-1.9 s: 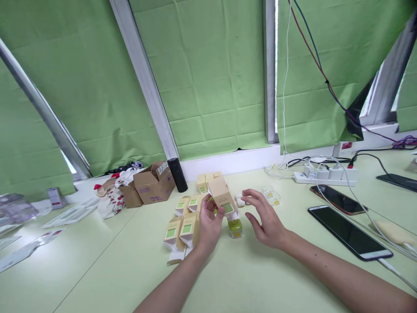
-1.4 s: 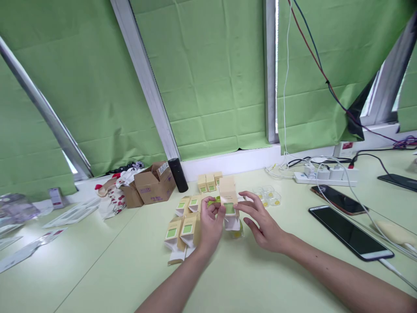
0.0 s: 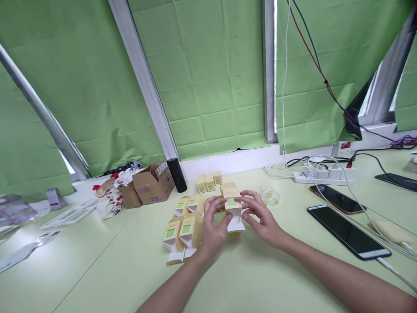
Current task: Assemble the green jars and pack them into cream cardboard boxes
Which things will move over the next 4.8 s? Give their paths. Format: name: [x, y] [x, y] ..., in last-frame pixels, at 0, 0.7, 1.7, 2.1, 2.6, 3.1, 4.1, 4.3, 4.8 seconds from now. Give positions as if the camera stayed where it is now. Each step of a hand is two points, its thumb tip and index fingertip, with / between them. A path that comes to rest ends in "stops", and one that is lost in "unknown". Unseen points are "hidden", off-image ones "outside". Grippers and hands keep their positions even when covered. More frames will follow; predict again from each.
left hand: [231, 213]/[228, 202] [231, 211]/[227, 203] [233, 217]/[231, 200] [241, 226]/[231, 198] [233, 216]/[228, 202] stops

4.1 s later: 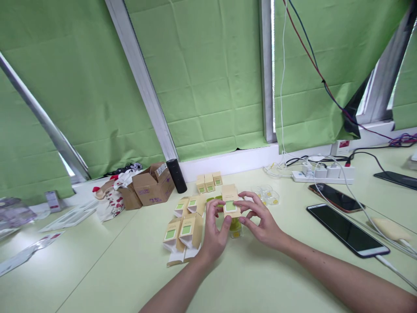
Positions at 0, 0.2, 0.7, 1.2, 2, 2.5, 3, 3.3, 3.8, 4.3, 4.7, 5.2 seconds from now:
cream cardboard box with green label: [231, 203] [231, 203] [231, 202] [230, 200] [231, 200] [228, 193] [220, 193] [218, 195] [223, 200] [232, 217] stops
small clear jar with green lid: [235, 229] [235, 229] [235, 229] [235, 229] [235, 229] [235, 229] [235, 229] [234, 228] [241, 215] [245, 213] stops
left hand: [229, 215]/[225, 205] [233, 218]/[226, 205] [232, 215]/[225, 205] [231, 213]/[225, 205] [230, 213]/[225, 205] [227, 212]/[221, 199] [224, 205]/[218, 200] [219, 204]/[211, 197] [222, 209]/[216, 199] [228, 226]/[226, 212] [224, 209]/[223, 209] [223, 212]/[223, 202]
right hand: [240, 217]/[234, 206] [241, 215]/[234, 205] [242, 213]/[234, 206] [241, 213]/[235, 207] [242, 212]/[234, 207] [238, 221]/[229, 208] [239, 229]/[228, 212] [240, 227]/[229, 217] [247, 221]/[241, 211] [251, 218]/[246, 211] stops

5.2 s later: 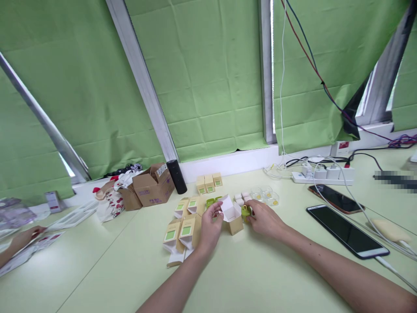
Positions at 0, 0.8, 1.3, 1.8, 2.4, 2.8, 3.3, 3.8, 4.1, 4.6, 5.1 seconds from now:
cream cardboard box with green label: [233, 218] [236, 223] [239, 227] [240, 229] [240, 231] [240, 231] [240, 230] [239, 228] stops
small clear jar with green lid: [246, 213] [247, 197] [237, 206] [238, 209] [237, 216] [237, 219] [237, 221] stops
left hand: [223, 213]/[223, 203] [225, 224]/[227, 206] [229, 225]/[231, 207] [228, 225]/[231, 207] [227, 225]/[230, 207] [227, 226]/[230, 207] [227, 226]/[230, 208] [228, 226]/[230, 208] [229, 226]/[230, 207] [228, 224]/[230, 207] [226, 216]/[230, 207]
right hand: [252, 218]/[245, 210] [251, 200]/[248, 191] [243, 208]/[237, 198] [244, 210]/[238, 201] [245, 218]/[236, 209] [246, 224]/[238, 217] [241, 214]/[237, 219] [239, 217]/[236, 221] [239, 218]/[235, 225] [244, 211]/[238, 213] [250, 211]/[243, 203]

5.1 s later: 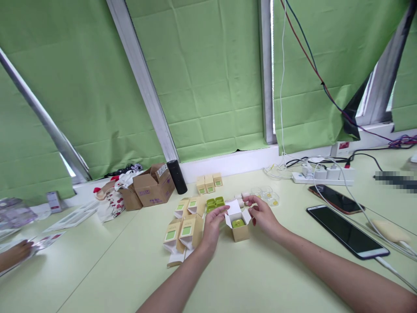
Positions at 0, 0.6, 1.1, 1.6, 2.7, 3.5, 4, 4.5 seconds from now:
left hand: [227, 216]/[230, 207] [235, 215]/[230, 209] [237, 217]/[229, 211] [238, 217]/[229, 211] [238, 216]/[227, 209] [238, 217]/[231, 217] [231, 214]/[229, 216] [234, 216]/[231, 216]
right hand: [250, 211]/[244, 203] [251, 216]/[244, 203] [250, 216]/[243, 203] [243, 214]/[242, 205] [238, 216]/[239, 208] [243, 211]/[240, 207] [242, 217]/[242, 214] [245, 223]/[245, 224]

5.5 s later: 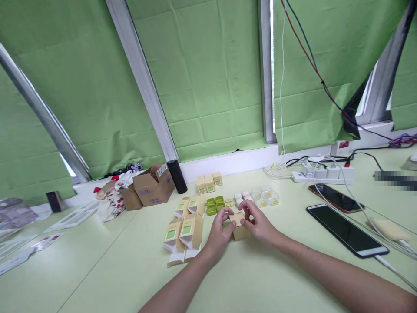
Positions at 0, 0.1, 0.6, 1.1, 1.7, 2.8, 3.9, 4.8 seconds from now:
cream cardboard box with green label: [240, 226] [240, 226] [236, 224] [236, 222] [235, 220] [223, 180] [219, 182] [219, 181]
left hand: [239, 221]/[234, 216] [238, 221]/[235, 215] [231, 216]/[229, 211] [224, 216]/[224, 210] [223, 216]/[225, 209] [223, 181]/[225, 172] [230, 197]/[227, 188] [228, 194]/[223, 182]
right hand: [242, 221]/[240, 212] [242, 220]/[239, 211] [244, 222]/[240, 209] [244, 220]/[242, 207] [249, 220]/[244, 218] [247, 220]/[242, 219] stops

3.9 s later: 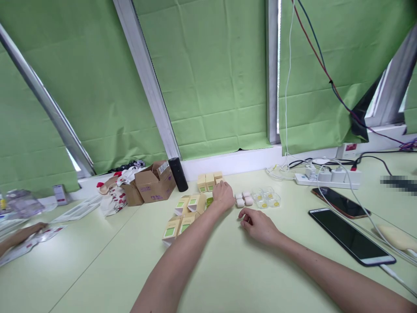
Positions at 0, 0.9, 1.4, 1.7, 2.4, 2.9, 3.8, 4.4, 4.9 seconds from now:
green square jar lid: [220, 207] [220, 207] [220, 207] [220, 207] [220, 213] [230, 219] [232, 213] stops
left hand: [231, 197]/[227, 188] [228, 194]/[224, 181] [225, 188]/[222, 182] [213, 195]/[215, 193] [214, 216]/[219, 222] [221, 226]/[229, 232] [223, 220]/[230, 209] [228, 216]/[227, 209] [226, 213]/[227, 214]
right hand: [245, 223]/[240, 221] [246, 224]/[240, 221] [245, 224]/[240, 222] [245, 224]/[240, 222] [240, 227]/[239, 220] [239, 226]/[235, 209] [239, 221]/[236, 206] [236, 222]/[235, 202] [237, 218]/[235, 205]

